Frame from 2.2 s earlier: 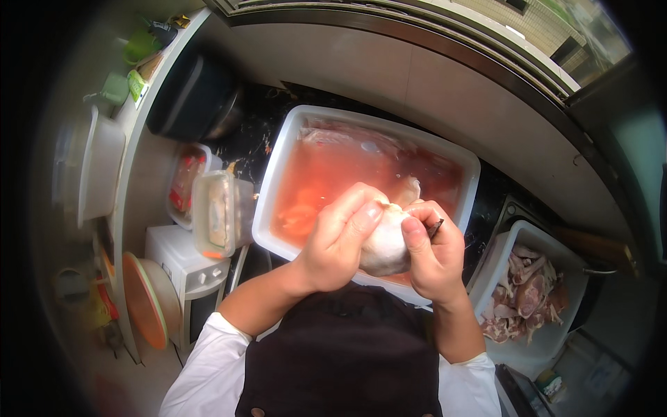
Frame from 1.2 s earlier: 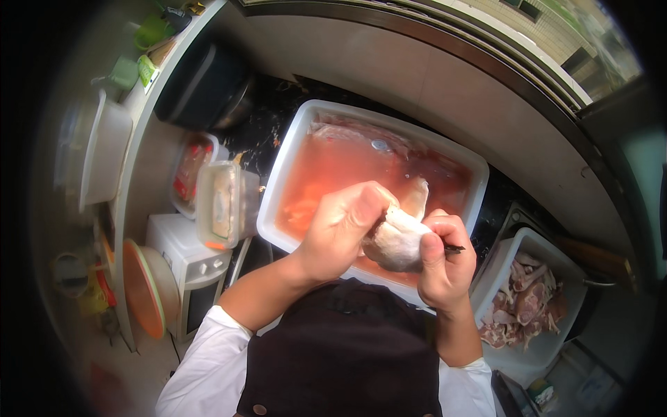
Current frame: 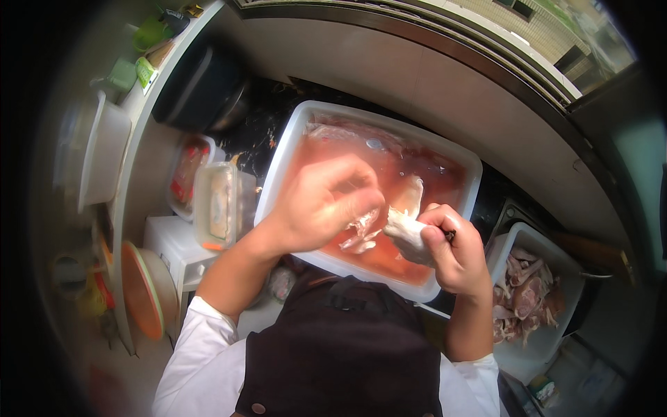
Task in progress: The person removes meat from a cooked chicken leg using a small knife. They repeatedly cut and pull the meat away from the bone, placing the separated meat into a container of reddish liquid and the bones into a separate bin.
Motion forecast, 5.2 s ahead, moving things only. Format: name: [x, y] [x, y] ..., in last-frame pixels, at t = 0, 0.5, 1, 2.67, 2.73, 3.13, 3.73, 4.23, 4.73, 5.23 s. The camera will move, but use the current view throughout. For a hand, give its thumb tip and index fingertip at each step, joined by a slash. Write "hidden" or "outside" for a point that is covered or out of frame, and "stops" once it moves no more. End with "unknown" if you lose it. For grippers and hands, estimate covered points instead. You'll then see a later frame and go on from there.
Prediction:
raw pale-skinned poultry leg: [410, 236] [393, 219] [378, 219] [404, 270] [404, 271] [405, 256] [389, 277] [393, 281] stops
small dark metal tweezers: [449, 237] [434, 233] [429, 228] [462, 262] [462, 263] [424, 272] [419, 274] [424, 277] [422, 280] [421, 285]
left hand: [379, 199]/[374, 196] [382, 182]/[391, 201] [364, 161]/[380, 174] [424, 254]/[425, 260] [423, 253]/[424, 260] [406, 247]/[416, 250] [403, 257]/[413, 264] [414, 264]/[416, 268] [413, 267]/[415, 272] [411, 268]/[413, 274]
right hand: [420, 228]/[417, 229] [406, 229]/[408, 220] [404, 219]/[405, 221] [437, 252]/[444, 250] [438, 251]/[444, 248] [415, 278]/[422, 267] [414, 273]/[422, 265] [420, 276]/[428, 268] [421, 279]/[426, 275] [412, 283]/[429, 276]

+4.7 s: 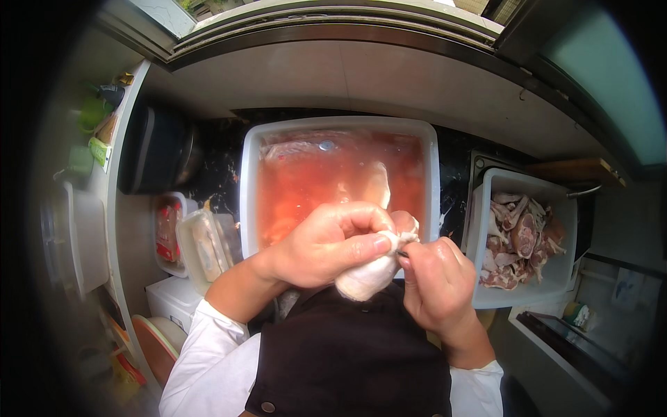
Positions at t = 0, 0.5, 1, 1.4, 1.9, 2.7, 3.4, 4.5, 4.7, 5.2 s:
raw pale-skinned poultry leg: [374, 265] [374, 268] [375, 274] [375, 275] [373, 278] [373, 280] [373, 281] [375, 271] [377, 270] [379, 264]
small dark metal tweezers: [404, 253] [405, 259] [404, 263] [401, 267] [406, 266] [403, 268] [405, 268] [406, 259] [412, 256] [403, 258]
left hand: [388, 244]/[392, 247] [386, 245]/[391, 250] [390, 254]/[392, 257] [386, 253]/[394, 258] [384, 252]/[392, 258] [387, 260]/[392, 262] [385, 261]/[392, 267] [390, 250]/[395, 250] stops
right hand: [404, 253]/[405, 247] [397, 260]/[408, 247] [398, 264]/[408, 252] [402, 268]/[408, 262] [401, 265]/[409, 256] [400, 268]/[411, 266] [403, 266]/[410, 259] [396, 262]/[406, 258] [401, 258]/[409, 258] [398, 266]/[401, 264]

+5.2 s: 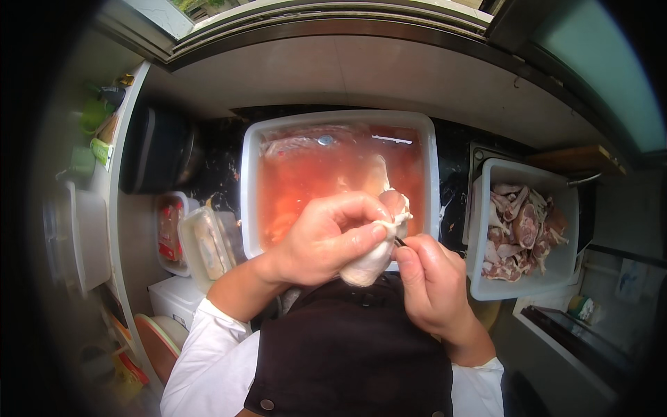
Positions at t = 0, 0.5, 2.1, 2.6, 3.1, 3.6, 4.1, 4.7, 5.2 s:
raw pale-skinned poultry leg: [376, 248] hidden [384, 234] [382, 229] stops
small dark metal tweezers: [401, 243] [402, 243] [407, 242] [395, 243] [394, 249] [407, 242] [397, 244] [394, 244] [452, 226]
right hand: [396, 251]/[400, 249] [395, 251]/[400, 250] [400, 249]/[404, 250] [393, 251]/[395, 251] [392, 256]/[396, 258] [401, 250]/[404, 256] [394, 253]/[395, 254] [396, 250]/[394, 253] [409, 235]/[429, 207]

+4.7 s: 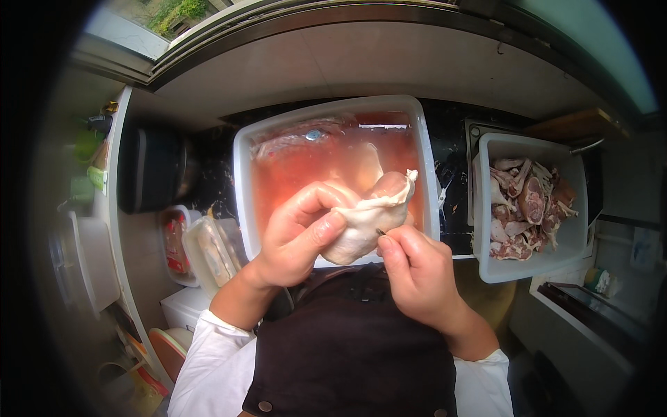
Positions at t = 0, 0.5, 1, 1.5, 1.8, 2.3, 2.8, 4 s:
raw pale-skinned poultry leg: [369, 220] [365, 219] [381, 237] [393, 235] [402, 243] [402, 235] [384, 227] [388, 243]
small dark metal tweezers: [381, 234] [440, 208] [444, 193] [466, 200] [465, 206] [491, 204] hidden [430, 250]
left hand: [337, 216]/[350, 216] [336, 204]/[341, 202] [349, 204]/[358, 204] [372, 231]/[368, 192] [383, 258]/[392, 211] [393, 258]/[393, 201] [382, 248]/[378, 218] [388, 257]/[388, 245]
right hand: [384, 240]/[383, 243] [394, 222]/[412, 191] [411, 197]/[412, 206] [439, 203]/[424, 204] [440, 208]/[425, 211] [465, 199]/[454, 193] [413, 245]/[416, 229] [401, 252]/[410, 245]

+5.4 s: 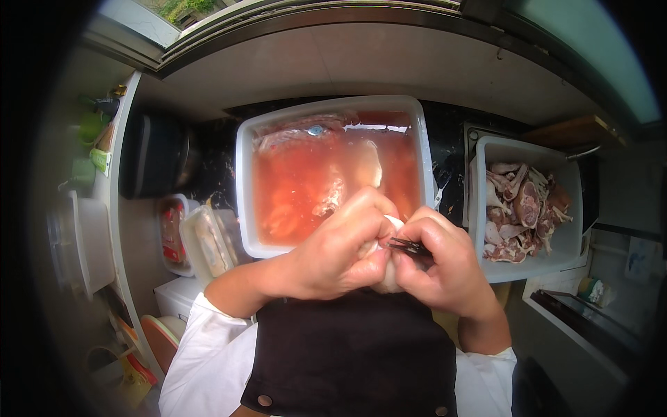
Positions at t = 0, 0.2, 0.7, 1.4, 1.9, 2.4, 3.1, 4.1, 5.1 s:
raw pale-skinned poultry leg: [388, 255] [391, 255] [393, 237] [402, 208] [406, 215] [411, 223] [407, 224] [391, 246] [386, 266]
small dark metal tweezers: [411, 247] [416, 238] [428, 230] [412, 231] [410, 237] [413, 244] [414, 239] [443, 221] [437, 230]
left hand: [382, 251]/[389, 242] [382, 243]/[390, 233] [389, 235]/[395, 224] [385, 224]/[385, 213] [394, 238]/[393, 223] [396, 246]/[397, 231] [387, 245]/[389, 234] [385, 249]/[405, 216] [380, 240]/[386, 240]
right hand: [401, 253]/[402, 238] [404, 248]/[404, 233] [409, 236]/[412, 223] [402, 236]/[420, 239] [404, 240]/[422, 245] [407, 246]/[425, 251] [411, 243]/[421, 241] [416, 226]/[422, 222] [411, 234]/[408, 240]

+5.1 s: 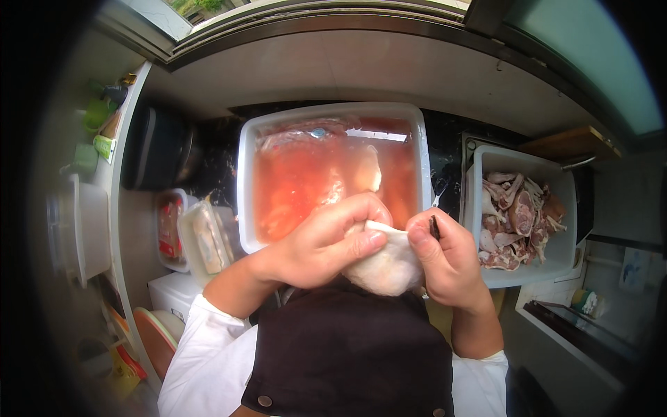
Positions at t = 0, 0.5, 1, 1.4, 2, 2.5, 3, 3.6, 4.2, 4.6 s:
raw pale-skinned poultry leg: [386, 261] [381, 257] [376, 253] [376, 248] [378, 261] [370, 263] [375, 264] [378, 268] [378, 273] [376, 275]
small dark metal tweezers: [435, 228] [433, 225] [424, 242] [431, 224] [426, 230] [415, 239] [420, 238] [419, 239] [417, 241] [418, 248]
left hand: [381, 235]/[387, 235] [370, 226]/[375, 235] [374, 223]/[379, 224] [359, 213]/[374, 208] [377, 241]/[383, 227] [370, 242]/[372, 232] [375, 248]/[379, 235] [375, 250]/[376, 237] [375, 252]/[376, 243] [374, 255]/[378, 245]
right hand: [410, 231]/[407, 238] [407, 227]/[404, 235] [391, 237]/[396, 223] [404, 225]/[403, 226] [398, 232]/[398, 231] [388, 248]/[391, 238] [392, 247]/[397, 244] [391, 250]/[395, 242] [390, 253]/[393, 242] [388, 257]/[395, 245]

